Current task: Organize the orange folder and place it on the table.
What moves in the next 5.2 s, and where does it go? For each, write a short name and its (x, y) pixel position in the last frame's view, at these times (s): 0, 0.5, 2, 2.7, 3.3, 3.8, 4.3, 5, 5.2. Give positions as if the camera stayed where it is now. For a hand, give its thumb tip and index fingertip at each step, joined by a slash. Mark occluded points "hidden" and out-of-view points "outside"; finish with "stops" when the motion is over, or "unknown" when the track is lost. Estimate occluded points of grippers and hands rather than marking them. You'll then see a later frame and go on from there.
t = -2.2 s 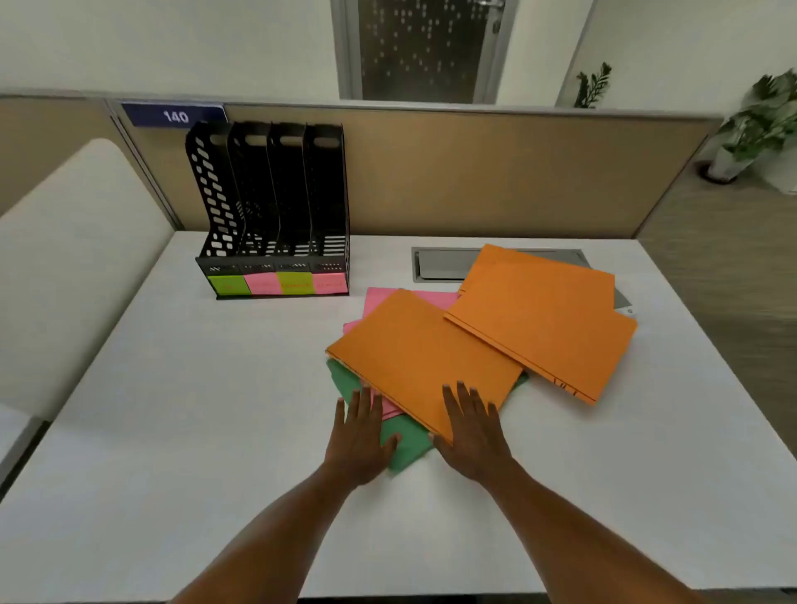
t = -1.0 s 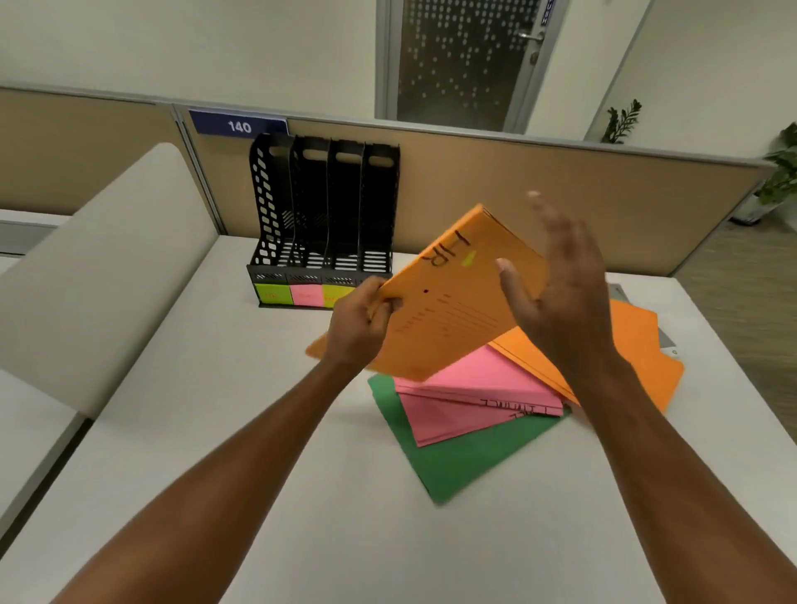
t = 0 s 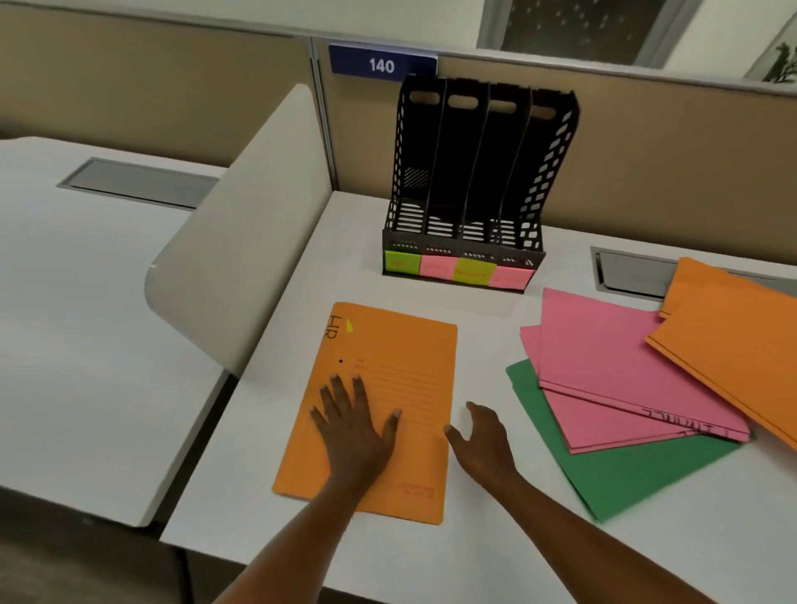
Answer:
orange HR folder: (377, 405) (363, 381) stops
orange HR folder: (741, 349) (741, 349) (764, 380) outside (753, 331) (592, 392) (409, 387) (356, 378) (346, 374)
left hand: (394, 411)/(350, 379) (382, 398)/(342, 362) (612, 458)/(549, 398) (712, 414)/(697, 341) (736, 339)/(718, 320) (543, 352)/(526, 354) (355, 350)/(332, 346) (393, 401)/(360, 357) (392, 404)/(357, 363)
right hand: (446, 426)/(471, 403) (439, 446)/(458, 413) outside outside outside (688, 408)/(676, 402) (480, 400)/(466, 393) (416, 406)/(426, 407) (412, 406)/(420, 403)

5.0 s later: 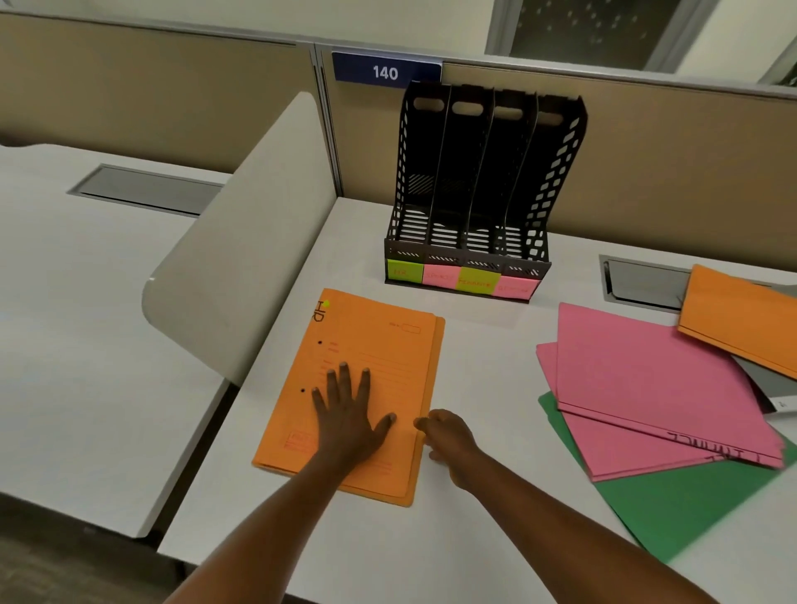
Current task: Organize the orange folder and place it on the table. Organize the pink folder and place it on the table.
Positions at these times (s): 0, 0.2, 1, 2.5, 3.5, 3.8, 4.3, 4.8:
pink FINANCE folder: (650, 380) (650, 380) (650, 380) (772, 412) (518, 445) (522, 447) (547, 445) (547, 445)
left hand: (392, 413)/(360, 368) (392, 416)/(357, 373) (602, 444)/(562, 398) (657, 422)/(655, 416) (415, 476)/(412, 466) (461, 489)/(443, 430) (488, 505)/(472, 438) (636, 524)/(619, 459)
right hand: (416, 419)/(426, 419) (411, 419)/(420, 416) (692, 499)/(689, 498) (783, 539)/(773, 534) (557, 481)/(550, 468) (552, 477)/(558, 470) (604, 487)/(613, 483) (699, 555)/(717, 528)

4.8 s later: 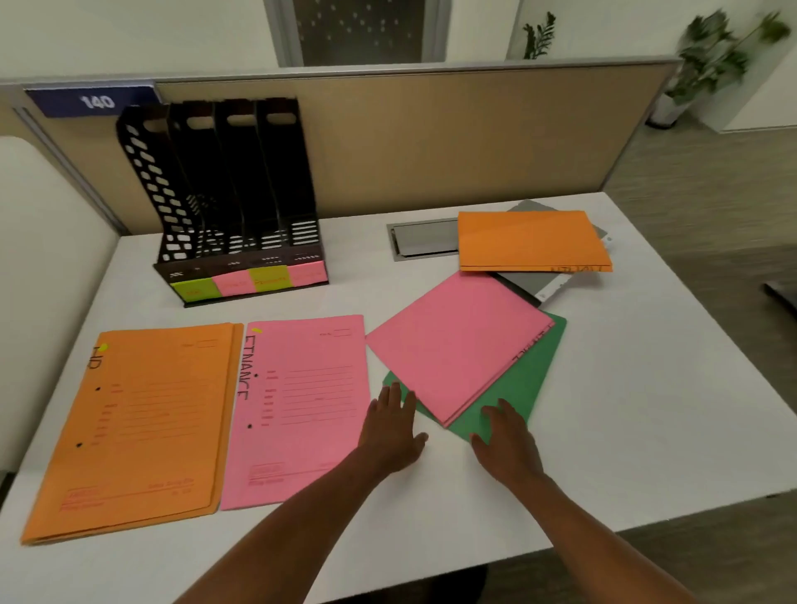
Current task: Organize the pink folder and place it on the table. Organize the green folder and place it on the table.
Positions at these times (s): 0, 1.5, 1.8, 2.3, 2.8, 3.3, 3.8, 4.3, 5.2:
pink FINANCE folder: (458, 342) (401, 336) (357, 361) (304, 397) (308, 400) (299, 400) stops
green ADMIN folder: (511, 392) (511, 392) (511, 392) (511, 392) (511, 392) (511, 392) (511, 392) (472, 347) (428, 365)
left hand: (427, 431)/(408, 385) (310, 406)/(328, 388) (277, 443)/(291, 422) (217, 472)/(221, 452) (243, 459)/(233, 435) (279, 442)/(257, 403) (424, 447)/(417, 394) (474, 437)/(451, 377) (383, 416)/(379, 403)
right hand: (474, 434)/(487, 408) (442, 371)/(443, 359) (406, 383)/(406, 371) (346, 415)/(366, 395) (335, 432)/(367, 407) (374, 411)/(395, 394) (499, 415)/(528, 408) (489, 395)/(486, 394) (490, 403)/(497, 394)

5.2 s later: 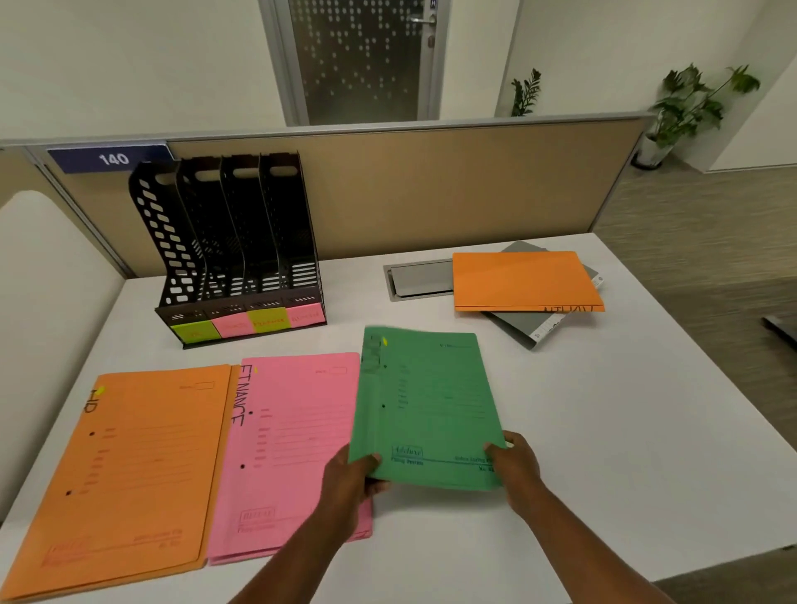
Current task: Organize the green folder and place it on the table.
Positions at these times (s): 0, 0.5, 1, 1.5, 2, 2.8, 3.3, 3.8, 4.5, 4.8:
green ADMIN folder: (423, 407) (445, 418) (444, 419) (444, 419) (444, 419) (444, 419) (444, 419) (387, 391) (376, 349) (440, 325)
orange ADMIN folder: (523, 281) (523, 281) (523, 281) (523, 281) (526, 275) (456, 327) (467, 413) (459, 407) (474, 351) (460, 380)
left hand: (376, 462)/(373, 449) (408, 474)/(380, 452) (444, 454)/(418, 409) (444, 455)/(417, 415) (453, 449)/(420, 409) (437, 358)/(440, 363) (428, 483)/(406, 487) (416, 429)/(400, 439) (416, 416)/(408, 385) (410, 426)/(400, 394)
right hand: (486, 448)/(493, 438) (517, 461)/(520, 443) (511, 408)/(515, 404) (485, 310)/(488, 306) (490, 295)/(483, 292) (481, 357)/(488, 318) (493, 453)/(519, 425) (497, 437)/(514, 418) (524, 359)/(521, 343) (509, 389)/(509, 372)

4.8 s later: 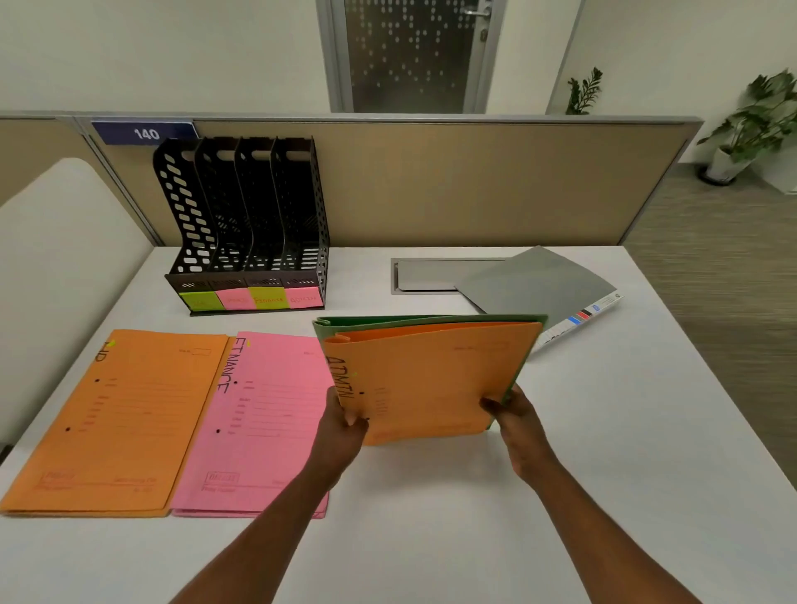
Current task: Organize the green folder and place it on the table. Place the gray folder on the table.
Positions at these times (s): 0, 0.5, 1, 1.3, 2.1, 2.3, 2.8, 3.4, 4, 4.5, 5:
green ADMIN folder: (423, 321) (348, 391) (481, 423) stops
orange ADMIN folder: (430, 379) (418, 400) (415, 417) stops
gray SPORTS binder: (542, 289) (542, 289) (542, 289) (542, 289) (542, 289) (539, 280) (511, 278) (492, 297) (561, 390) (569, 336) (538, 401)
left hand: (367, 416)/(362, 383) (358, 424)/(344, 414) (368, 445)/(350, 402) (377, 448)/(358, 404) (381, 451)/(362, 403) (386, 438)/(361, 391) (516, 307)/(468, 305) (517, 348)/(506, 300) (505, 456)/(486, 406) (502, 352)/(496, 324) (507, 408)/(505, 412)
right hand: (478, 395)/(481, 377) (475, 401)/(480, 398) (466, 414)/(489, 407) (506, 384)/(514, 396) (535, 343)/(549, 318) (557, 325)/(567, 305) (574, 331)/(579, 312) (491, 405)/(499, 372) (560, 446)/(560, 432) (702, 363)/(635, 359) (526, 479)/(546, 430)

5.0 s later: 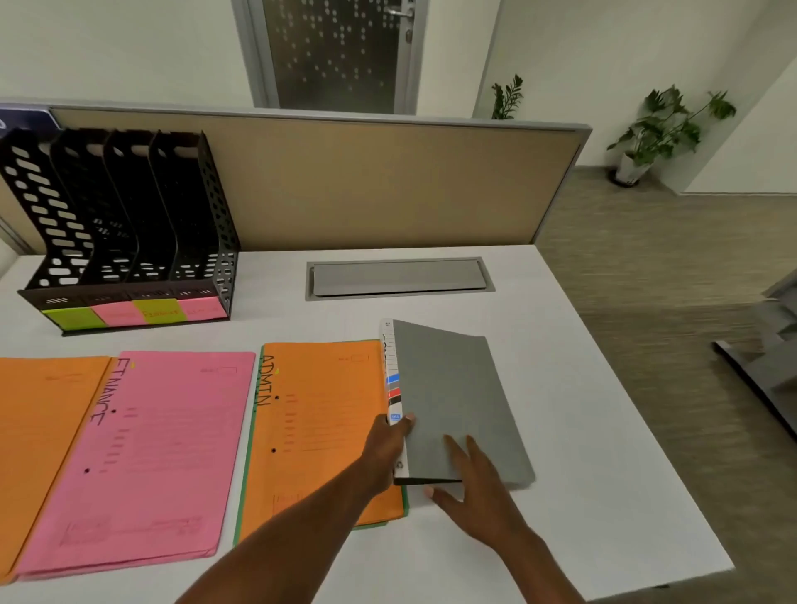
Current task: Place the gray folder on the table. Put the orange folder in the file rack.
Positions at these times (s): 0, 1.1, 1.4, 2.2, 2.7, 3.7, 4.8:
orange HR folder: (37, 448) (37, 448) (37, 448) (10, 457) outside outside outside
gray SPORTS binder: (455, 401) (476, 395) (476, 395) (476, 395) (476, 395) hidden hidden
left hand: (413, 414)/(412, 418) (238, 437)/(234, 427) (45, 452)/(37, 444) outside outside outside outside
right hand: (427, 487)/(450, 433) (294, 450)/(322, 407) (103, 485)/(145, 431) (17, 548)/(63, 487) outside outside outside

